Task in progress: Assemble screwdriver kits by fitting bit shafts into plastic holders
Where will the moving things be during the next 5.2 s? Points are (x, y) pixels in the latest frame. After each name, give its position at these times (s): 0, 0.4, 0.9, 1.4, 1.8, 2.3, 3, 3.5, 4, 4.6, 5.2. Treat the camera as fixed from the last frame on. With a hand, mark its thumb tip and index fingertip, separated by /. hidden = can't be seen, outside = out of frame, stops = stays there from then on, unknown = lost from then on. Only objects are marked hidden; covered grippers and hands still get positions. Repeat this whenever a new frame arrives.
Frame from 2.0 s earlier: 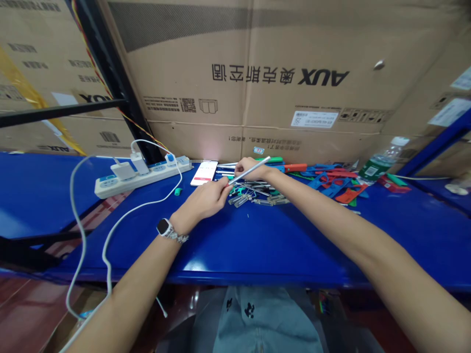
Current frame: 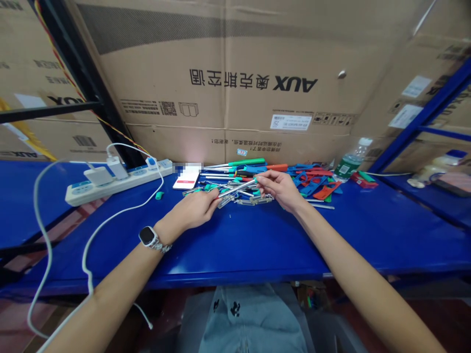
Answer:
red plastic holder with metal shaft: (218, 197) (219, 198) (217, 198) (218, 197) (224, 199) (236, 195) (239, 190) (247, 184) stops
small green plastic collar: (257, 180) (258, 182) (257, 183) (259, 186) (256, 190) (244, 190) (227, 190) (242, 185) (240, 186) (240, 189) (249, 182)
left hand: (220, 199)/(215, 206) (220, 201)/(215, 206) (222, 197)/(219, 201) (224, 198)/(219, 203) (226, 199)/(222, 205) (227, 202)/(226, 198) (227, 204)/(229, 190) (219, 201)/(217, 203) (213, 199)/(211, 198) (217, 200)/(215, 199) (227, 203)/(224, 208)
right hand: (257, 178)/(257, 179) (257, 184)/(257, 182) (255, 181)/(257, 184) (253, 170)/(266, 189) (254, 175)/(267, 194) (225, 192)/(238, 199) (223, 194)/(232, 195) (243, 180)/(243, 182) (240, 183)/(240, 184) (238, 183)/(247, 188) (234, 181)/(242, 189)

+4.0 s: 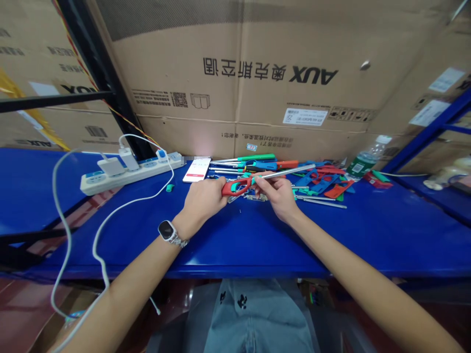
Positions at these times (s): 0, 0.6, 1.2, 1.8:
small green plastic collar: (253, 180) (254, 183) (263, 177) (272, 171)
left hand: (224, 193)/(221, 192) (227, 195)/(225, 194) (237, 198)/(234, 203) (247, 193)/(245, 203)
right hand: (255, 178)/(253, 179) (253, 177)/(260, 183) (249, 175)/(255, 183) (259, 165)/(257, 185)

